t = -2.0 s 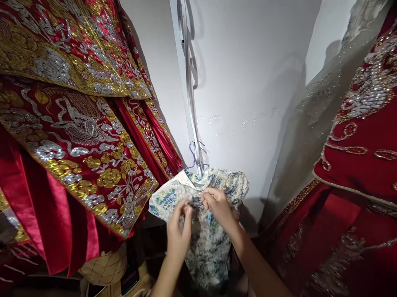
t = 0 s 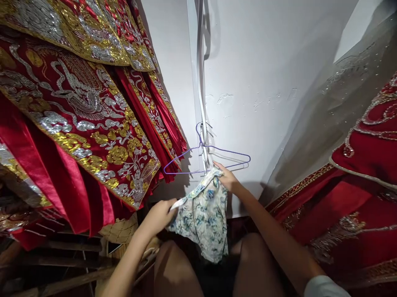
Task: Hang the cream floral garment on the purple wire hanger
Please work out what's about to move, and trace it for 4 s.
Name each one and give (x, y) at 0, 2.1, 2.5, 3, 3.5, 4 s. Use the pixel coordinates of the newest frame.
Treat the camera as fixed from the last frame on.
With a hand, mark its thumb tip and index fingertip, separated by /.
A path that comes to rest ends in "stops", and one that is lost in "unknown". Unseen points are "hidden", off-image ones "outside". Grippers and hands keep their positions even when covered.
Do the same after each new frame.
cream floral garment: (205, 214) (214, 196) (214, 191) (174, 241) (220, 207) (218, 203)
purple wire hanger: (205, 158) (201, 149) (197, 143) (167, 186) (227, 161) (209, 163)
left hand: (177, 207)/(178, 212) (169, 166)/(170, 163) (172, 159)/(170, 163) (178, 159)/(187, 177) (176, 185)/(191, 181) (205, 219)/(198, 207)
right hand: (219, 178)/(211, 169) (234, 184)/(230, 182) (255, 151)/(248, 149) (229, 185)/(224, 177) (280, 170)/(275, 172) (275, 197)/(274, 196)

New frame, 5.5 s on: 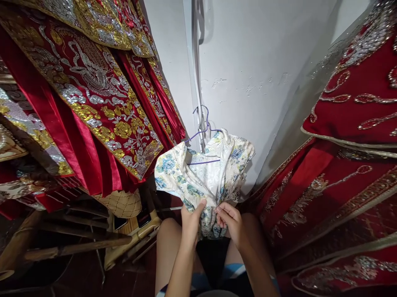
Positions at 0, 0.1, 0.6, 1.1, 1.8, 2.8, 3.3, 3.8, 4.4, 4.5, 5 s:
cream floral garment: (206, 181) (202, 183) (204, 180) (202, 182) (205, 190) (211, 179) (214, 183) (220, 229) (214, 201) (211, 201) (193, 200)
left hand: (203, 201)/(191, 191) (196, 204)/(177, 198) (211, 213)/(213, 214) (209, 213)/(211, 217) (202, 156)/(205, 149) (161, 153)/(166, 153) unknown
right hand: (217, 208)/(218, 217) (217, 209)/(219, 217) (209, 212)/(209, 218) (212, 201)/(211, 211) (210, 152)/(209, 159) (217, 199)/(218, 208) (220, 206)/(223, 216) (229, 181)/(216, 199) (225, 162)/(220, 160) (224, 159)/(219, 154) (216, 161)/(213, 163)

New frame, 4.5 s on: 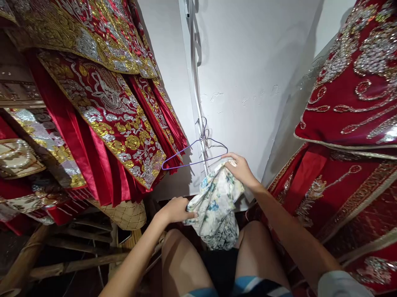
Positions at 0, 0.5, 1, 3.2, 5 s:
cream floral garment: (217, 206) (199, 206) (210, 200) hidden (207, 194)
purple wire hanger: (198, 153) (198, 153) (219, 152) hidden (204, 151)
left hand: (199, 215)/(186, 214) (176, 205)/(171, 209) (180, 168)/(177, 171) unknown
right hand: (227, 164)/(222, 160) (219, 167)/(217, 169) (234, 173)/(235, 176) (282, 240)/(239, 179) (216, 205)/(218, 214)

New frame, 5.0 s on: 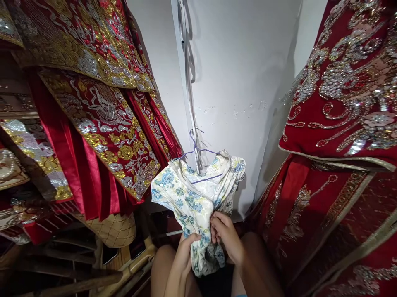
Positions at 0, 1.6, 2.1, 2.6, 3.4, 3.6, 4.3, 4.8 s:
cream floral garment: (200, 205) (204, 201) (214, 194) (221, 245) (223, 231) (213, 223) (199, 216) (203, 214)
purple wire hanger: (200, 163) (200, 163) (200, 163) (200, 163) (200, 163) (200, 163) (200, 163) (209, 163)
right hand: (209, 217)/(211, 226) (203, 183)/(207, 188) (214, 215)/(217, 222) unknown

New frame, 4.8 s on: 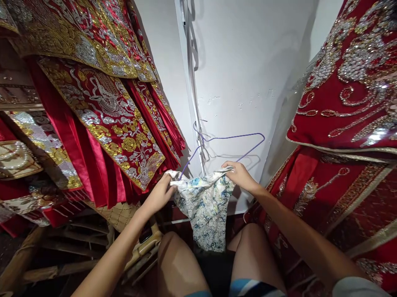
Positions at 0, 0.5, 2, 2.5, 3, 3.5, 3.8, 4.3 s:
cream floral garment: (206, 205) (207, 200) (207, 187) (169, 230) (210, 188) (207, 195) (209, 196) (201, 193)
purple wire hanger: (212, 155) (206, 152) (182, 142) (178, 190) (212, 141) (203, 155) stops
left hand: (176, 186)/(175, 186) (181, 161)/(182, 158) (172, 156)/(171, 159) unknown
right hand: (226, 174)/(221, 173) (238, 161)/(240, 142) (233, 143)/(226, 138) (221, 173)/(220, 175) (252, 147)/(250, 152) (250, 159)/(249, 162) (235, 187)/(235, 195) (211, 210)/(216, 219)

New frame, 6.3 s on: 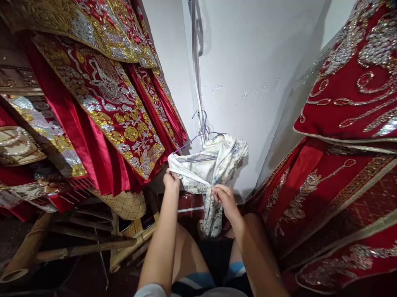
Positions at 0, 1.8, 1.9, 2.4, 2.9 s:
cream floral garment: (212, 175) (218, 209) (218, 213) (221, 205) (198, 195)
right hand: (214, 187)/(215, 195) (225, 193)/(213, 190) (216, 199)/(207, 192) (234, 184)/(242, 189) (223, 162)/(217, 154)

